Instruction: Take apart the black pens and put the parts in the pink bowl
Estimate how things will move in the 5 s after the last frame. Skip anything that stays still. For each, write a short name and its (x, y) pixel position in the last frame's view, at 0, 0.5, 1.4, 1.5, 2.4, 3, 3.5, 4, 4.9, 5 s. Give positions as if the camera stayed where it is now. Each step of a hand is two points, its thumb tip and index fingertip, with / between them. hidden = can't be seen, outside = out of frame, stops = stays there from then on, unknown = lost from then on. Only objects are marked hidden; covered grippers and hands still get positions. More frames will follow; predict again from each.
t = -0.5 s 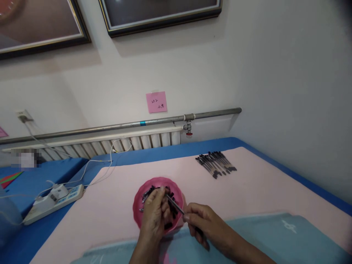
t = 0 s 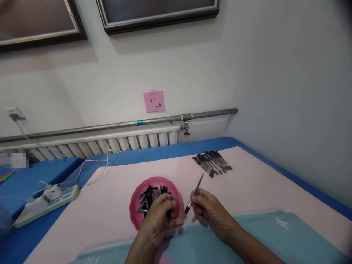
black pen with clear barrel: (194, 194) (196, 195) (194, 196) (195, 196) (188, 220) (188, 212) (172, 203) hidden hidden hidden
black pen with clear barrel: hidden hidden hidden hidden hidden hidden hidden (204, 167) (173, 209) (177, 217)
left hand: (177, 201)/(175, 200) (190, 203)/(191, 218) (194, 210)/(191, 218) (197, 215)/(192, 220) (175, 193)/(181, 196) (140, 182)/(141, 187) (152, 181)/(154, 187) (152, 189)/(152, 187) unknown
right hand: (190, 196)/(194, 200) (191, 198)/(192, 200) (191, 199)/(192, 202) (192, 197)/(193, 200) (193, 231)/(188, 228) (193, 224)/(195, 226) (177, 195)/(183, 201) (217, 168)/(213, 169) (187, 225)/(184, 229) (190, 228)/(188, 232)

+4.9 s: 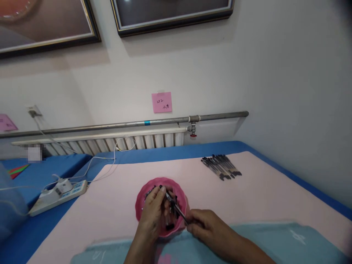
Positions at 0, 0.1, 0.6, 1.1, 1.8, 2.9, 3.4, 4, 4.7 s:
black pen with clear barrel: (179, 211) (183, 219) (188, 213) (186, 216) (186, 218) (193, 218) (187, 224) (199, 199) (200, 198)
right hand: (193, 229)/(190, 232) (196, 232)/(194, 236) (192, 222)/(192, 228) (188, 228)/(193, 228) (189, 215)/(191, 222) (190, 216)/(194, 223) (190, 226)/(193, 232) (195, 201)/(201, 207) (197, 200)/(197, 205)

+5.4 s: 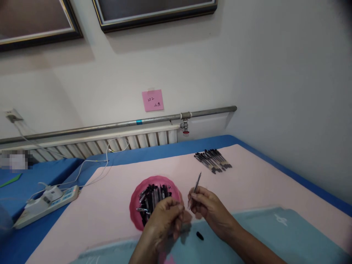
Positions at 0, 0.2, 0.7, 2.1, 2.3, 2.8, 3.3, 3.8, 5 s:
black pen with clear barrel: (194, 191) (188, 201) (185, 225) hidden hidden hidden hidden hidden hidden
black pen with clear barrel: hidden hidden hidden hidden (204, 163) (199, 170) (175, 210) (183, 210) (181, 213)
left hand: (184, 202)/(181, 210) (175, 192)/(178, 197) (135, 181)/(137, 188) (157, 206)/(159, 205) (157, 203)/(160, 205) (160, 192)/(163, 193) (161, 184)/(165, 188) (146, 189)/(143, 189) (164, 189)/(167, 188)
right hand: (191, 194)/(191, 196) (189, 210)/(189, 211) (191, 233)/(185, 235) (187, 186)/(184, 188) (209, 169)/(205, 169) (205, 175)/(204, 180) (182, 224)/(183, 222) (185, 213)/(188, 218) (182, 212)/(183, 221)

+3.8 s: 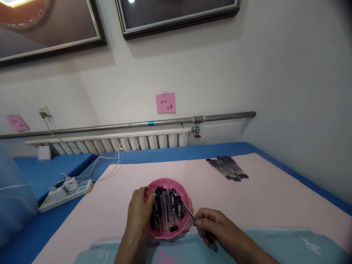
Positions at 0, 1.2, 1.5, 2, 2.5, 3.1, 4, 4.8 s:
black pen with clear barrel: (194, 218) (192, 220) (192, 219) (194, 216) (192, 215) (190, 217) (205, 201) (205, 199)
left hand: (156, 191)/(153, 190) (175, 193)/(177, 193) (175, 192)/(176, 197) (153, 187)/(150, 197) (175, 194)/(177, 201) (149, 183)/(147, 187) (198, 209)/(202, 225) (202, 214)/(203, 226)
right hand: (196, 221)/(199, 227) (193, 219)/(193, 229) (193, 224)/(196, 228) (194, 218)/(200, 227) (193, 219)/(197, 227) (192, 221)/(196, 230) (202, 201)/(204, 211) (202, 202)/(204, 212)

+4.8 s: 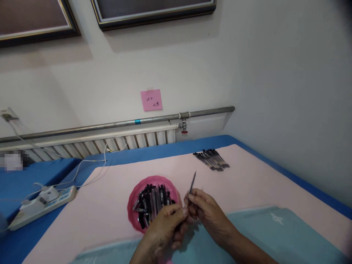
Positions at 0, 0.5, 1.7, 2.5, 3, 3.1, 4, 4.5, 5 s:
black pen with clear barrel: (190, 191) (190, 192) (179, 215) hidden hidden hidden hidden hidden hidden
black pen with clear barrel: hidden hidden hidden hidden (201, 162) (203, 162) (175, 216) (181, 216) (178, 218)
left hand: (188, 205)/(189, 217) (188, 205)/(190, 213) (157, 186)/(160, 190) (144, 188)/(144, 190) (143, 191)/(145, 191) (142, 189)/(144, 190) (159, 189)/(158, 193) (141, 186)/(137, 188) (163, 189)/(165, 191)
right hand: (188, 194)/(190, 204) (188, 195)/(190, 204) (186, 222)/(185, 228) (188, 178)/(187, 181) (203, 165)/(204, 164) (204, 166)/(205, 167) (181, 225)/(178, 227) (185, 218)/(185, 220) (179, 225)/(180, 224)

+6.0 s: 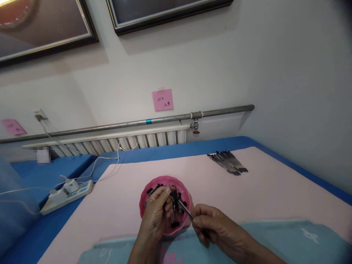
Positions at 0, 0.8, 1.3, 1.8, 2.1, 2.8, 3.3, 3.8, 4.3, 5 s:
black pen with clear barrel: (191, 216) (192, 216) (190, 206) (187, 211) (192, 206) (196, 191) (190, 198) (185, 205) (188, 200) (192, 196)
thin pen refill with black end: hidden hidden hidden hidden (160, 196) (163, 197) (162, 191) (164, 187) hidden hidden
left hand: (170, 188)/(173, 189) (155, 182)/(151, 194) (172, 187)/(173, 195) (158, 183)/(157, 191) (145, 184)/(146, 185) (157, 181)/(156, 183) (158, 178)/(158, 181) (160, 176)/(161, 178) (170, 182)/(170, 178) (172, 188)/(173, 185)
right hand: (193, 219)/(196, 221) (193, 216)/(193, 222) (196, 209)/(196, 215) (194, 213)/(194, 218) (202, 204)/(204, 210) (204, 196)/(205, 196) (197, 202)/(195, 206) (194, 209)/(193, 213) (197, 204)/(196, 208) (199, 199)/(199, 201)

